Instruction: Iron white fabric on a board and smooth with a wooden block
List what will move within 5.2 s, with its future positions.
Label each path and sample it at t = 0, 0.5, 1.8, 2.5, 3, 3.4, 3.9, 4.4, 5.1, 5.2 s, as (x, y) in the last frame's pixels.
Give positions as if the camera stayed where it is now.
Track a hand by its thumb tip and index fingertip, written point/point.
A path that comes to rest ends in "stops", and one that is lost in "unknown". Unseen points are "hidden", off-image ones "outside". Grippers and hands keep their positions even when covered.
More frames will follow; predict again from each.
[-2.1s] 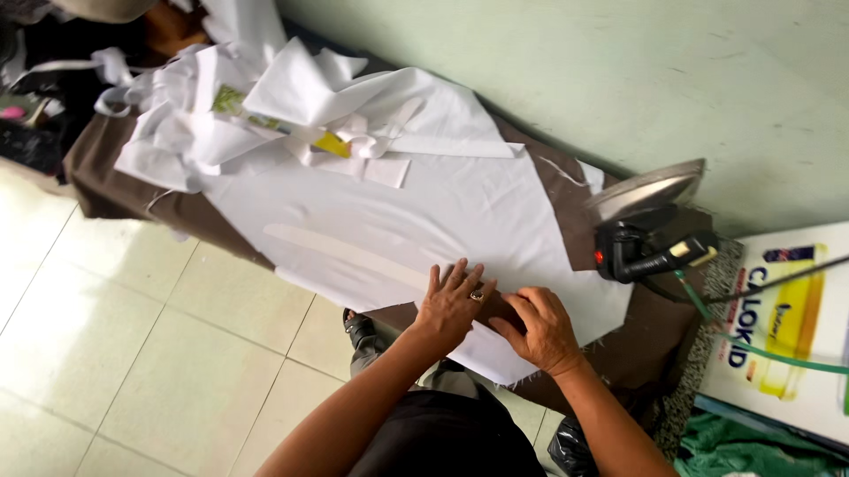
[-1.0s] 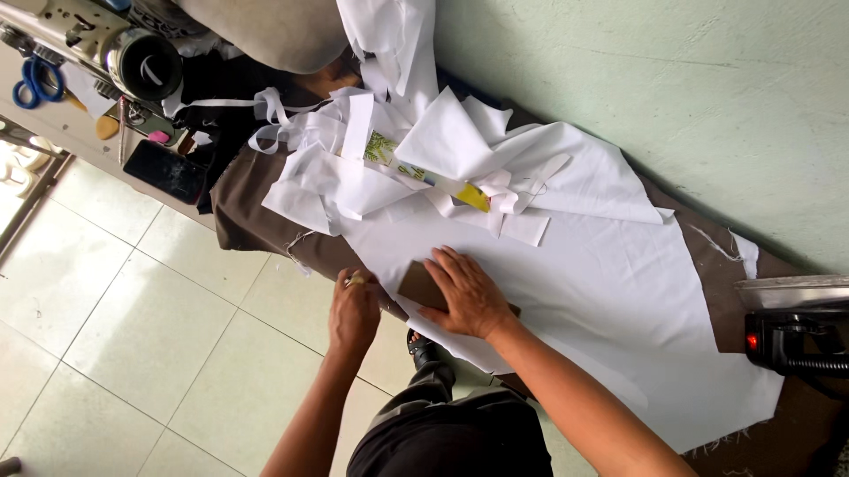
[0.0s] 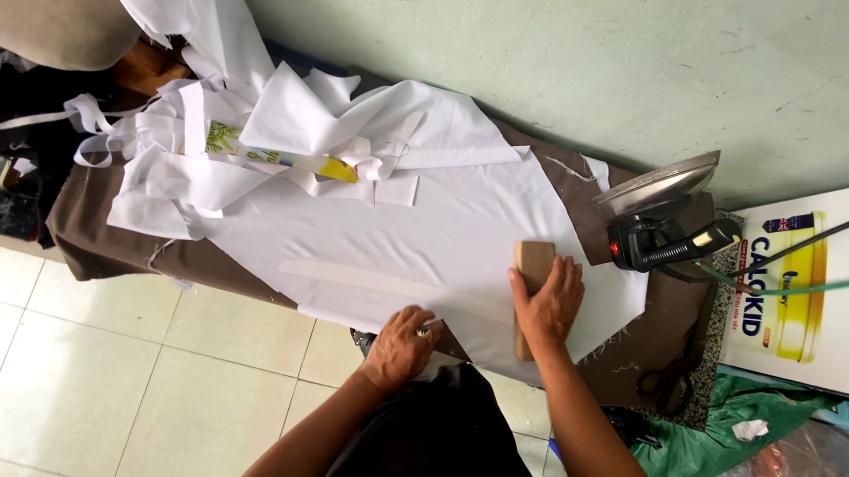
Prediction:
wooden block: (533, 294) (498, 315) (633, 370) stops
white fabric panel: (431, 258) (431, 258) (454, 254) (440, 221) (435, 228) (429, 259) (430, 268) (436, 270) (425, 259) (425, 260)
left hand: (439, 332)/(442, 325) (326, 337)/(306, 304) (359, 238)/(357, 248) (364, 240)/(365, 224) (301, 211)/(299, 219) (268, 250)/(271, 270) (351, 278)/(348, 268) (311, 266)/(311, 255) (518, 321)/(518, 294) (529, 328)/(535, 301)
right hand: (509, 274)/(557, 257) (478, 339)/(483, 290) (506, 351)/(513, 347) (508, 288)/(512, 273) (570, 290)/(572, 298) (560, 318)/(558, 334) (523, 311)/(521, 301) (575, 333)/(584, 338) (652, 284)/(711, 279) (633, 260)/(678, 248)

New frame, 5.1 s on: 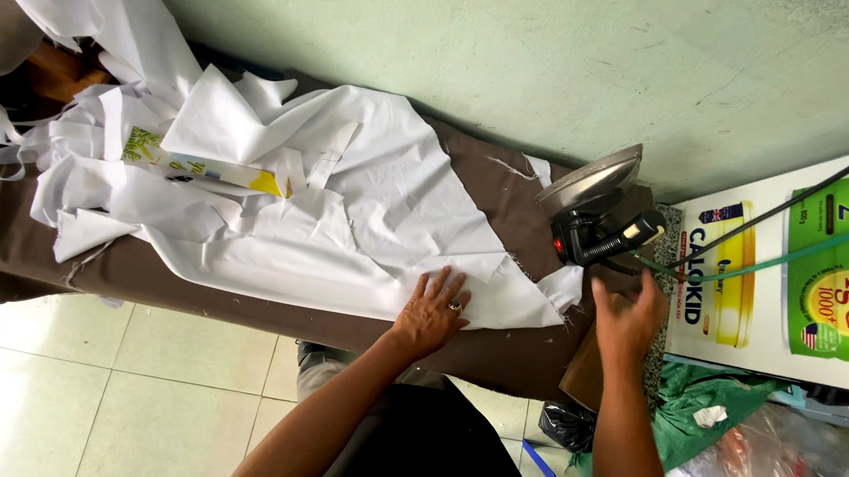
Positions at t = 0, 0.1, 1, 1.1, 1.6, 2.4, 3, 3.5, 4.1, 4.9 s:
steam iron with black handle: (594, 209) (595, 208) (562, 203) (562, 203) (562, 203) (478, 299) (464, 298) (510, 256) (487, 225) (533, 239)
left hand: (467, 324)/(467, 296) (478, 330)/(484, 302) (414, 344)/(413, 303) (411, 356)/(414, 306) (419, 363)/(422, 308) (357, 335)/(335, 289) (347, 332)/(330, 282) (372, 311)/(372, 299) (486, 265)/(496, 223) (388, 272)/(380, 255)
right hand: (592, 279)/(648, 272) (575, 257)/(617, 243) (548, 314)/(550, 309) (556, 303)/(560, 303) (450, 332)/(467, 293) (478, 297)/(496, 289) (454, 307)/(459, 302) (515, 223)/(534, 251) (488, 173)/(507, 216) (542, 216)/(559, 219)

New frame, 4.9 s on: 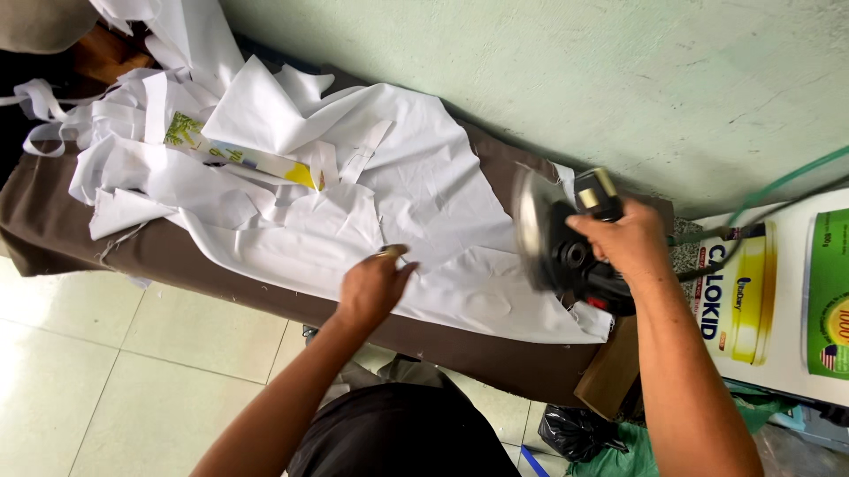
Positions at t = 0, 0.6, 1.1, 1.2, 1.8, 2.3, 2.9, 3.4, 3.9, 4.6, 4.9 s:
steam iron with black handle: (565, 244) (610, 218) stops
white fabric panel: (385, 252) (385, 252) (385, 252) (391, 270) (370, 270) (378, 237) (424, 220) (367, 181) (362, 206) (388, 248) (361, 247)
left hand: (416, 269)/(409, 252) (489, 327)/(489, 302) (464, 357)/(465, 359) (388, 320)/(387, 309) (350, 266)/(391, 234) (213, 157)/(214, 162) (232, 182)/(246, 168) (89, 62)/(95, 41) (139, 224)/(146, 207) (176, 242)/(194, 262) (199, 240)/(190, 249)
right hand: (575, 222)/(592, 226) (610, 233)/(626, 238) (600, 276)/(620, 273) (568, 302)/(574, 297) (541, 298)/(540, 296) (596, 244)/(601, 240) (646, 259)/(641, 260) (578, 174)/(584, 177) (528, 327)/(533, 322) (530, 313)/(523, 325) (472, 272)/(473, 270)

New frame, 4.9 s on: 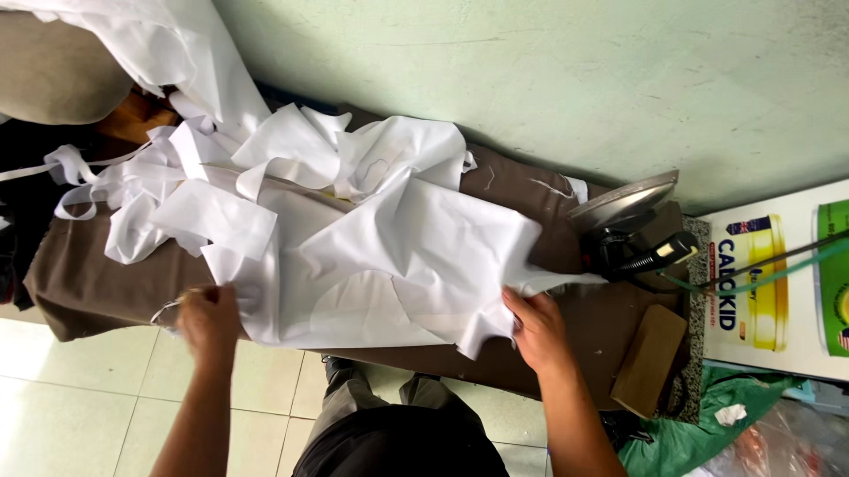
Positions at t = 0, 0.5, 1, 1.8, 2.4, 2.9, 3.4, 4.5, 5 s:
steam iron with black handle: (627, 228) (627, 228) (634, 261) (565, 410) (579, 397) (539, 265) (575, 319) (442, 349) (539, 365)
left hand: (235, 286)/(226, 295) (188, 283)/(183, 298) (229, 264)/(172, 272) (635, 318)/(620, 320) (478, 364)/(494, 343) (491, 365)/(504, 351) (508, 405)/(518, 398) (337, 347)/(313, 313) (324, 332)/(281, 298)
right hand: (509, 293)/(509, 291) (603, 289)/(610, 295) (676, 236)/(661, 240) (576, 360)/(584, 391) (587, 360)/(600, 400) (524, 238)/(549, 248) (559, 282)/(582, 300) (405, 371)/(429, 346) (519, 354)/(549, 354)

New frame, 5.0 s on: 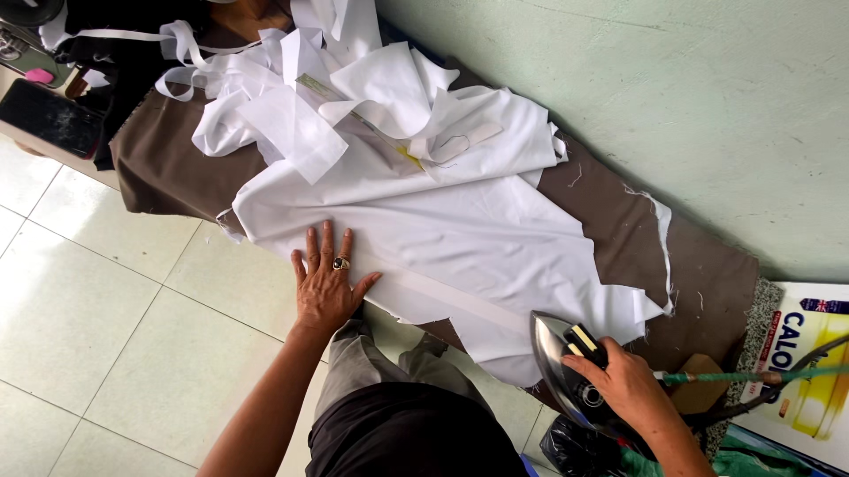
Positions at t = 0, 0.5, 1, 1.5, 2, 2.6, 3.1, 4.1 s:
steam iron with black handle: (580, 374) (408, 286) (340, 251) (503, 336) (590, 397) (684, 224) stops
left hand: (379, 276)/(347, 230) (309, 276)/(270, 247) (253, 266)/(227, 244) (432, 278)/(426, 234) (488, 334)/(497, 293) (410, 339)/(402, 345) (298, 255)/(292, 263) (355, 232)/(367, 200)
right hand: (568, 356)/(594, 366) (366, 284)/(403, 276) (281, 259)/(324, 243) (473, 327)/(505, 333) (582, 370)/(597, 377) (686, 240)/(703, 249) (606, 343)/(595, 360) (590, 347)/(632, 348)

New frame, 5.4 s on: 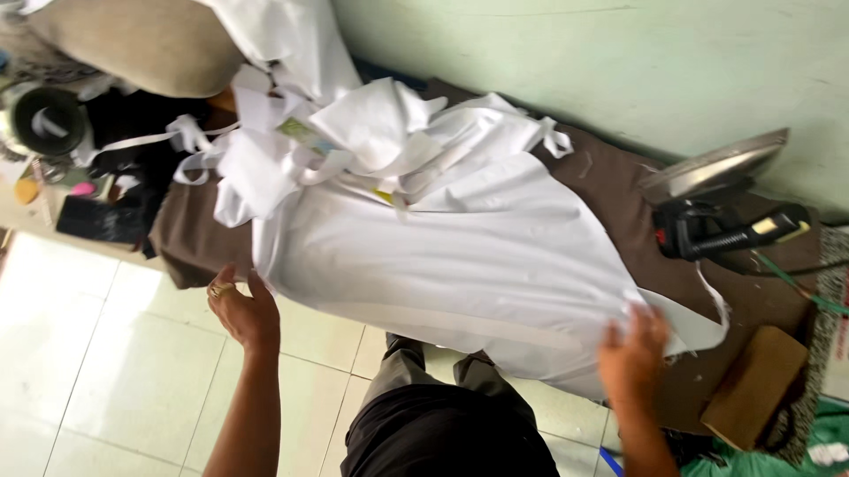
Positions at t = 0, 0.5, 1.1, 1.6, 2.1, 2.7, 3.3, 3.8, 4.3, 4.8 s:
steam iron with black handle: (714, 201) (714, 201) (714, 201) (714, 201) (556, 322) (392, 260) (449, 286) (607, 312) (612, 323) (379, 274)
left hand: (249, 275)/(233, 267) (272, 261)/(234, 248) (549, 363)/(568, 334) (561, 365)/(558, 325) (421, 315)/(398, 272) (337, 286)/(308, 254) (339, 270)/(320, 237) (444, 301)/(432, 254) (385, 269)/(356, 232) (316, 260)/(293, 234)
right hand: (612, 324)/(629, 301) (360, 301)/(355, 265) (651, 320)/(677, 300) (724, 257)/(755, 245) (547, 329)/(564, 316) (348, 285)/(381, 273) (412, 308)/(436, 297) (597, 290)/(621, 296) (597, 303)/(616, 309) (318, 304)/(361, 283)

